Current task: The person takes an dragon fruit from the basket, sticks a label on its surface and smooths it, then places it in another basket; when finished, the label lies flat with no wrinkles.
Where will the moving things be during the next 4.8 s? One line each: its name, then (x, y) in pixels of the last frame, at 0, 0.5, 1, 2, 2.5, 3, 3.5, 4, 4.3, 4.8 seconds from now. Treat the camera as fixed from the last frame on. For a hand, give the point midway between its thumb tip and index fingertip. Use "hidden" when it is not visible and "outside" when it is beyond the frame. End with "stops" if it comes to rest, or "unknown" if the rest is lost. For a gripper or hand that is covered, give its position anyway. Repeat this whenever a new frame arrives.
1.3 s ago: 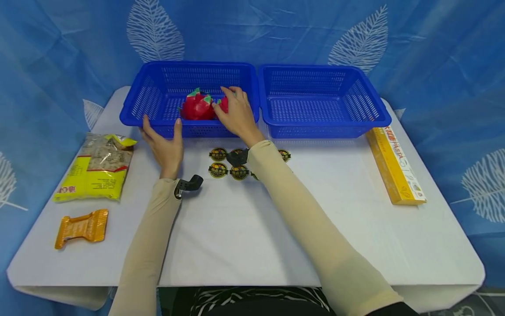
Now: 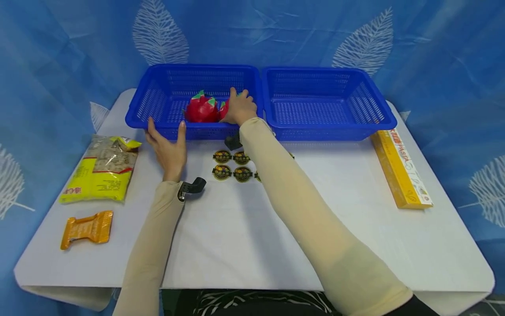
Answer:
red dragon fruit with green tips: (230, 110) (230, 110) (230, 109) (231, 110) (230, 110) (231, 106) (232, 103) (232, 100) (235, 98) (243, 113)
right hand: (227, 103) (227, 104) (228, 106) (227, 106) (226, 105) (226, 101) (227, 97) (229, 89) (240, 87) (255, 108)

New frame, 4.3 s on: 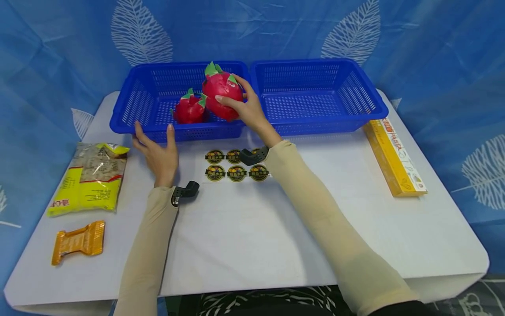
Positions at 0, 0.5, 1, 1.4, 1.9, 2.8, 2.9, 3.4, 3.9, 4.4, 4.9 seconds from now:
red dragon fruit with green tips: (223, 95) (232, 110) (232, 165) (240, 201) (234, 217) (226, 229) stops
right hand: (226, 83) (244, 105) (242, 162) (249, 198) (241, 212) (242, 221) (244, 221) (262, 199) (279, 167) (275, 142) (263, 144)

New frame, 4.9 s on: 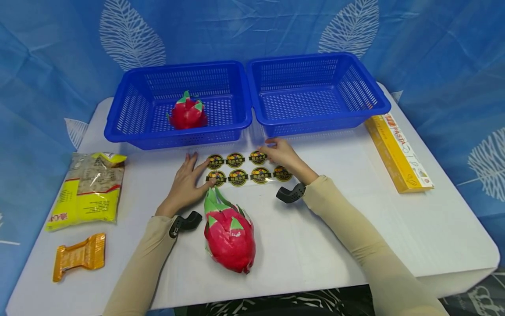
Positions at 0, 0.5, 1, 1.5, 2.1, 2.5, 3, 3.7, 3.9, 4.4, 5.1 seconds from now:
red dragon fruit with green tips: (230, 236) (230, 236) (230, 236) (230, 236) (230, 236) (230, 237) (230, 237) (229, 209) (227, 178) (232, 150) (230, 149)
round black and gold label sticker: (258, 157) (258, 157) (258, 156) (258, 150) (258, 143) (253, 147) (249, 155) (260, 145) (267, 140) (260, 158) (250, 162)
right hand: (263, 145) (264, 149) (264, 149) (263, 144) (261, 139) (255, 144) (251, 151) (262, 142) (269, 137) (261, 153) (252, 158)

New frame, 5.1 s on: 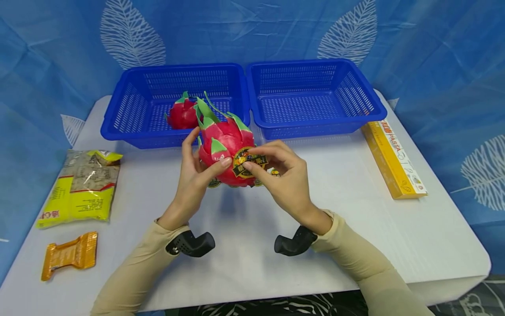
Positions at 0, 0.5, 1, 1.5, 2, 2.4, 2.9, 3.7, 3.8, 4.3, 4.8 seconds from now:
red dragon fruit with green tips: (227, 150) (227, 149) (229, 148) (232, 152) (232, 152) (232, 151) (230, 150) (231, 151) (232, 151) (235, 153) (241, 158)
round black and gold label sticker: (248, 162) (248, 160) (249, 161) (253, 167) (251, 167) (250, 167) (249, 165) (251, 166) (250, 166) (252, 168) (257, 180)
left hand: (213, 142) (212, 142) (212, 147) (218, 151) (217, 150) (215, 150) (213, 150) (214, 151) (214, 151) (217, 149) (225, 154)
right hand: (249, 159) (249, 153) (252, 145) (244, 150) (247, 145) (249, 144) (248, 146) (239, 157) (239, 156) (255, 141) (254, 139)

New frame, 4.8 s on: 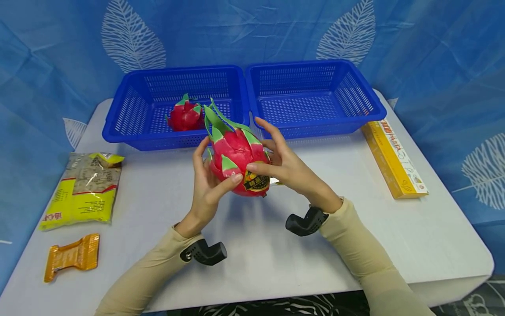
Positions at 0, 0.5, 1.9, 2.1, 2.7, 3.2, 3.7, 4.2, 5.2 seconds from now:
red dragon fruit with green tips: (240, 159) (250, 169) (282, 132) (292, 126) (294, 118) (283, 95) (278, 95) (275, 108) (275, 109)
round black and gold label sticker: (256, 180) (266, 193) (287, 155) (297, 146) (298, 135) (288, 107) (279, 101) (275, 115) (275, 111)
left hand: (224, 155) (240, 161) (254, 136) (262, 129) (265, 122) (266, 120) (266, 120) (266, 120) (263, 125)
right hand: (253, 140) (257, 163) (289, 127) (301, 119) (304, 111) (294, 81) (280, 82) (275, 99) (284, 86)

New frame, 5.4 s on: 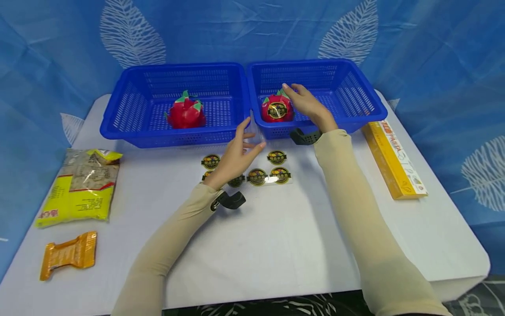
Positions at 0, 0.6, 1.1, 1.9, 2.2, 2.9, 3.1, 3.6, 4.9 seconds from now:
left hand: (257, 130) (198, 135) (155, 127) (150, 128) stops
right hand: (290, 83) (290, 93) (263, 114) (193, 122) (178, 106) (181, 87) (183, 93) (187, 106) (182, 110)

